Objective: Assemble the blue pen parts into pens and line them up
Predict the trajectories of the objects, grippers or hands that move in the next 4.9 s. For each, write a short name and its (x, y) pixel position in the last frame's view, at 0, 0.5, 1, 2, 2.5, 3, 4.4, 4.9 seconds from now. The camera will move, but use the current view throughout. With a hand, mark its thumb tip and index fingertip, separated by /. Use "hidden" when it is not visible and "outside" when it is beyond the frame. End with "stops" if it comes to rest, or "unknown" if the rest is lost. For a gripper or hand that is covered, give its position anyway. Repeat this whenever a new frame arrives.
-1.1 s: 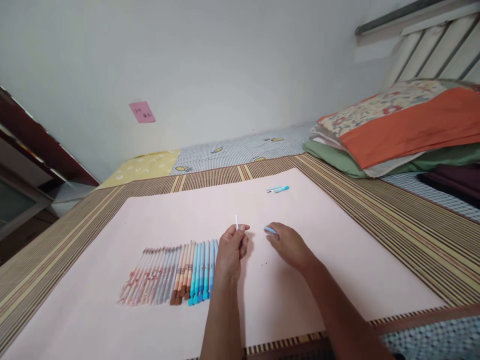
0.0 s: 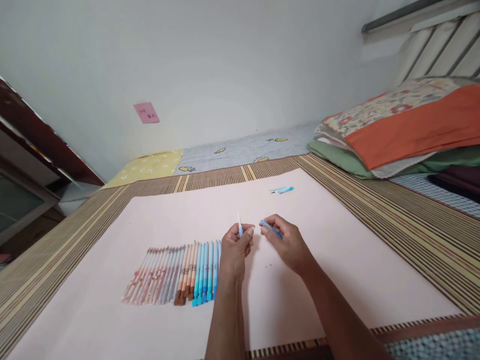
light blue pen section with white refill: (240, 226) (241, 229) (243, 229) (243, 227) (260, 226) (242, 221) (239, 224) (243, 225)
blue pen barrel with darker blue end: (271, 228) (263, 232) (262, 231) (270, 223) (283, 211) (320, 211) (297, 223) (299, 219)
left hand: (255, 228)/(252, 230) (252, 228)/(253, 230) (253, 226)/(255, 226) (257, 226)/(257, 228) (262, 232)/(270, 231) (248, 228)/(252, 226) (251, 224)/(251, 227) (258, 229)/(255, 226)
right hand: (262, 228)/(262, 231) (261, 232)/(254, 236) (261, 231)/(252, 233) (263, 226)/(263, 224) (279, 213)/(278, 211) (315, 210)/(318, 211) (293, 226)/(292, 226) (290, 222)/(291, 224)

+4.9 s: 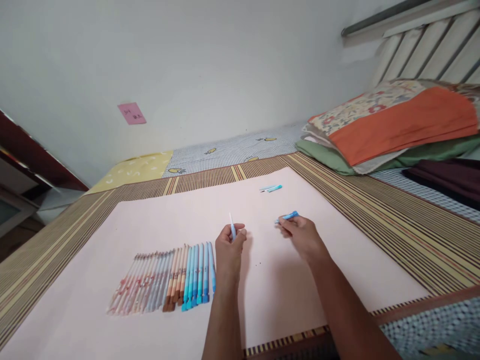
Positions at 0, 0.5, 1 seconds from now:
blue pen barrel with darker blue end: (287, 217) (249, 227) (249, 235)
right hand: (278, 220)/(280, 223) (252, 225)/(255, 239) (299, 216)/(297, 217)

